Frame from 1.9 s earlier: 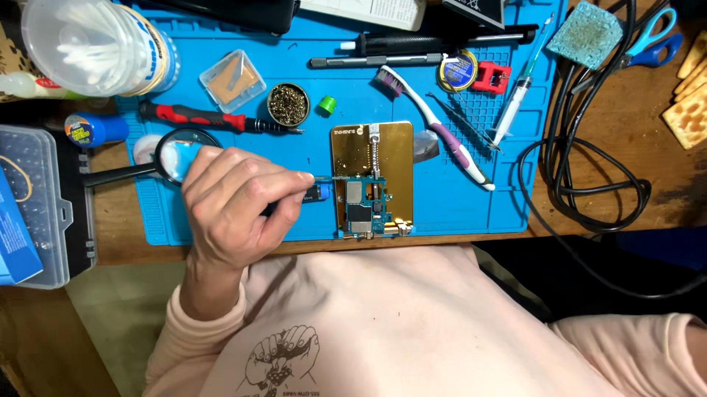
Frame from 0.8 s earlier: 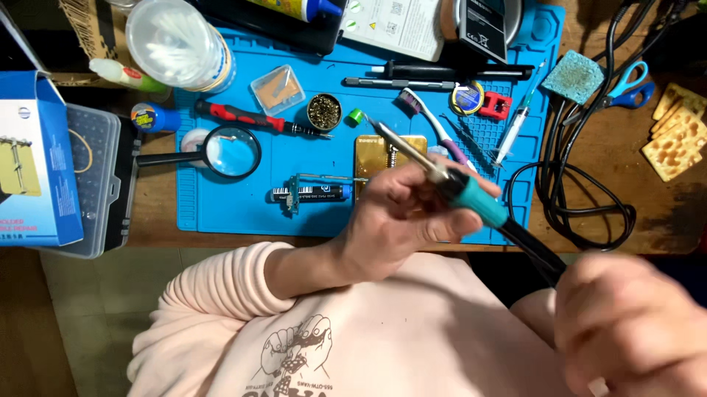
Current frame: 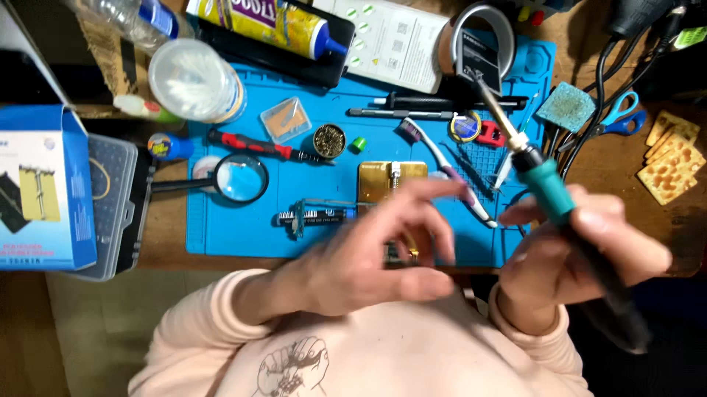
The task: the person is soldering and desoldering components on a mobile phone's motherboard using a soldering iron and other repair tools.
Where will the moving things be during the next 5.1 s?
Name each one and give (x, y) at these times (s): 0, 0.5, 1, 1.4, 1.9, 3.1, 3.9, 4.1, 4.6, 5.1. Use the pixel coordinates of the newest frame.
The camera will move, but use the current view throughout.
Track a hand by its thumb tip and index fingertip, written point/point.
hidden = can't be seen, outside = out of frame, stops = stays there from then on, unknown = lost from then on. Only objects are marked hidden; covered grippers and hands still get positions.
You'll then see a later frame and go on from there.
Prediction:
soldering iron with teal grip: (550, 193) (545, 208) (498, 211) (488, 215) (487, 213) (490, 217) (485, 215) (483, 214) (493, 219) (500, 216)
black solder wire tube with blue cap: (315, 217) (315, 217) (315, 217) (315, 217) (317, 226) (329, 245) (227, 233) (220, 232) (207, 195) hidden
left hand: (442, 276)/(463, 202) (364, 185)/(361, 164) (340, 200)/(336, 191) (335, 209)/(322, 200) (332, 212)/(316, 203) (330, 243)/(336, 220) (221, 229)/(210, 243) (202, 227)/(219, 221) (221, 213)/(210, 201) (268, 158)/(262, 140)
right hand: (549, 251)/(582, 229) (568, 234)/(588, 211) (497, 217)/(509, 204) (502, 222)/(506, 212) (494, 231)/(507, 211) (493, 224)/(504, 211) (487, 220)/(501, 208) (484, 219)/(498, 207) (510, 229)/(513, 208) (511, 229)/(518, 207)

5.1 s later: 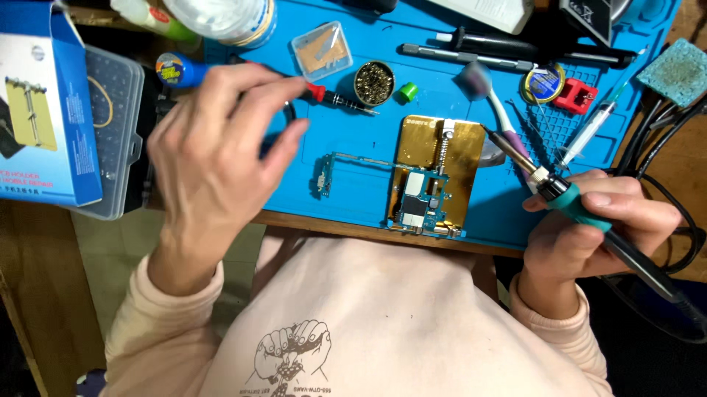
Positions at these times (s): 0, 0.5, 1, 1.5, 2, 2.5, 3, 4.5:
soldering iron with teal grip: (578, 210) (613, 215) (585, 222) (603, 201) (595, 215) (597, 221) (586, 226) (581, 237)
red and black screwdriver: (314, 92) (311, 104) (294, 96) stops
left hand: (295, 103)/(290, 79) (317, 107)/(325, 101) (384, 118)/(373, 68) (356, 190)/(338, 123) (398, 217)/(387, 153) (273, 231)/(270, 208) (366, 230)/(328, 219) (363, 206)/(336, 204)
right hand: (594, 230)/(601, 201) (614, 232)/(633, 213) (605, 237)/(611, 215) (624, 216)/(622, 200) (626, 235)/(611, 204) (599, 221)/(602, 212) (598, 252)/(608, 218) (599, 257)/(600, 228)

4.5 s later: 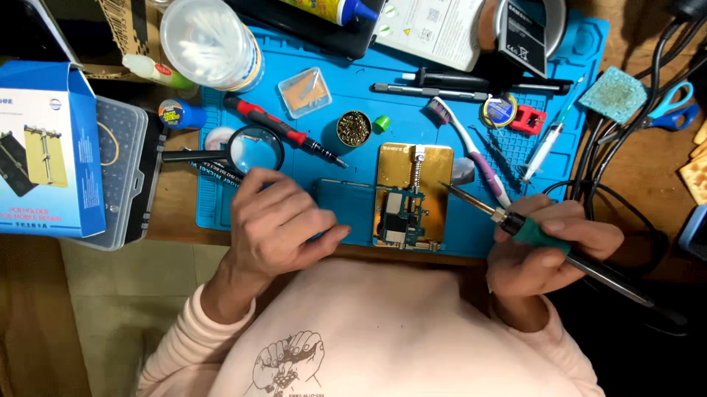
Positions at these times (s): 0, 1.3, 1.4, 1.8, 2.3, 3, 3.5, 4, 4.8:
soldering iron with teal grip: (539, 238) (519, 230) (518, 230) (514, 232) stops
left hand: (350, 222)/(326, 223) (331, 233)/(298, 243) (327, 233)/(295, 245) (324, 234)/(296, 245) (325, 233)/(293, 241) (325, 229)/(297, 242) (325, 231)/(298, 244) (324, 227)/(299, 241) (323, 235)/(295, 241)
right hand: (553, 253)/(556, 230) (520, 232)/(523, 217) (548, 250)/(547, 213) (530, 232)/(591, 232) (513, 245)/(523, 227) (515, 244)/(525, 227) (516, 243)/(526, 227) stops

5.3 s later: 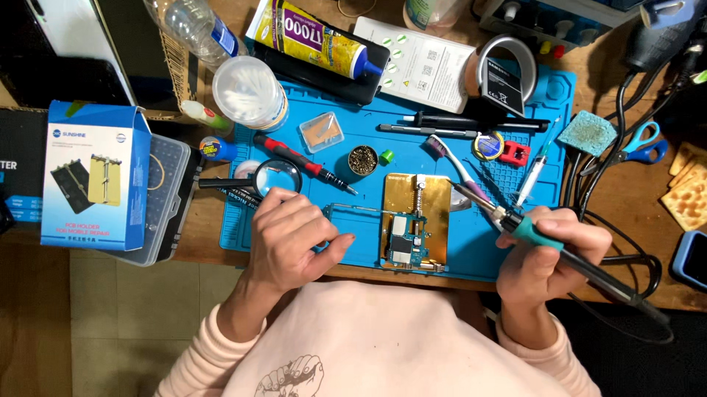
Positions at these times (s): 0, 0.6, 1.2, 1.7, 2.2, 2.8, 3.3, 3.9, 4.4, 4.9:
soldering iron with teal grip: (537, 237) (516, 232) (523, 232) (543, 245) (556, 240) (547, 232) (542, 247) (521, 249) (528, 252) (522, 256)
gold PCB holder with phone motherboard: (415, 223) (415, 223) (415, 223) (415, 223) (415, 223) (415, 223) (415, 223) (415, 223) (418, 236) (416, 240)
left hand: (352, 234)/(323, 244) (353, 258)/(324, 264) (359, 253)/(332, 266) (359, 245)/(332, 256) (361, 226)/(334, 238) (359, 223)/(334, 236) (395, 253)/(366, 245) (409, 263)/(381, 247) (406, 263)/(378, 261) (392, 286)/(358, 271)
right hand: (545, 253)/(546, 231) (532, 240)/(529, 221) (534, 235)/(535, 224) (552, 255)/(547, 237) (565, 251)/(565, 236) (558, 247)/(557, 231) (556, 261)/(550, 239) (528, 256)/(533, 242) (540, 258)/(547, 248) (538, 267)/(540, 253)

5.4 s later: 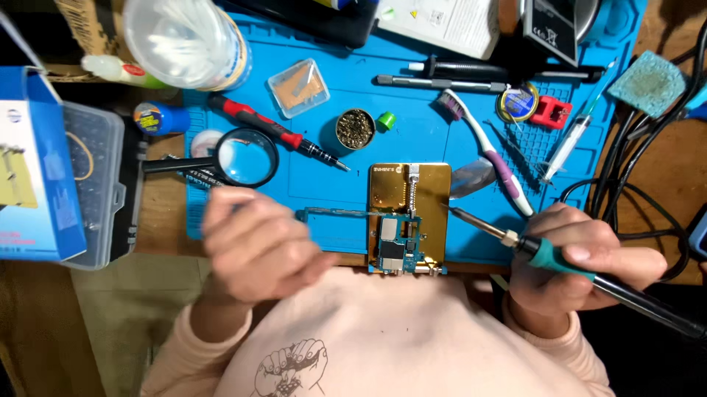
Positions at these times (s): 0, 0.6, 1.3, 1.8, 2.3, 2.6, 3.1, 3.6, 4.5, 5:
soldering iron with teal grip: (558, 261) (564, 270) (554, 274) (536, 267) (532, 269) (529, 267) (535, 264) (545, 259) (538, 264) (538, 263)
black magnifying glass: (245, 158) (246, 158) (422, 293) (404, 266) (456, 371) (428, 365) (408, 312) (424, 314) (419, 303) (417, 304)
left hand: (330, 258)/(300, 257) (206, 179)/(209, 154) (348, 278)/(350, 254) (358, 271)/(340, 250) (361, 318)/(297, 292) (345, 348)/(290, 298) (345, 284)/(317, 271) (349, 260)/(336, 269) (355, 305)/(326, 279) (351, 309)/(320, 280)
right hand: (572, 286)/(583, 260) (578, 292)/(597, 265) (577, 307)/(578, 268) (566, 288)/(565, 266) (560, 291)/(560, 270) (554, 288)/(555, 266) (557, 280)/(558, 266) (572, 280)/(576, 258) (566, 278)/(564, 264) (566, 277)/(564, 261)

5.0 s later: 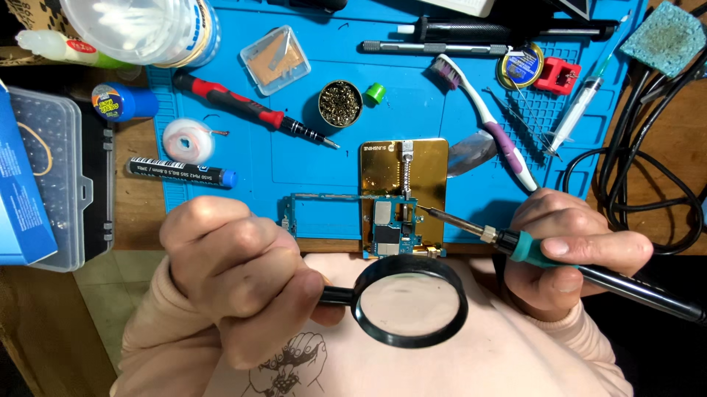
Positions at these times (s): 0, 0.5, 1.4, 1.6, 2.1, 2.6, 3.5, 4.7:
soldering iron with teal grip: (539, 253) (544, 251) (565, 248) (562, 250) (565, 243) (557, 245) (551, 247) (488, 256)
black magnifying glass: (409, 301) (392, 307) (298, 313) outside (420, 346) (415, 312) (398, 254) (394, 231)
left hand: (334, 314)/(297, 285) (315, 337)/(302, 250) (169, 309)/(203, 274) outside/(229, 355) (319, 363)/(306, 281) (327, 329)/(295, 262) (337, 286)/(297, 243) (346, 244)/(309, 220)
right hand: (570, 269)/(568, 249) (571, 273)/(570, 247) (603, 278)/(590, 242) (600, 275)/(588, 243) (601, 271)/(591, 237) (593, 269)/(584, 236) (587, 266)/(581, 239) (497, 268)/(517, 255)

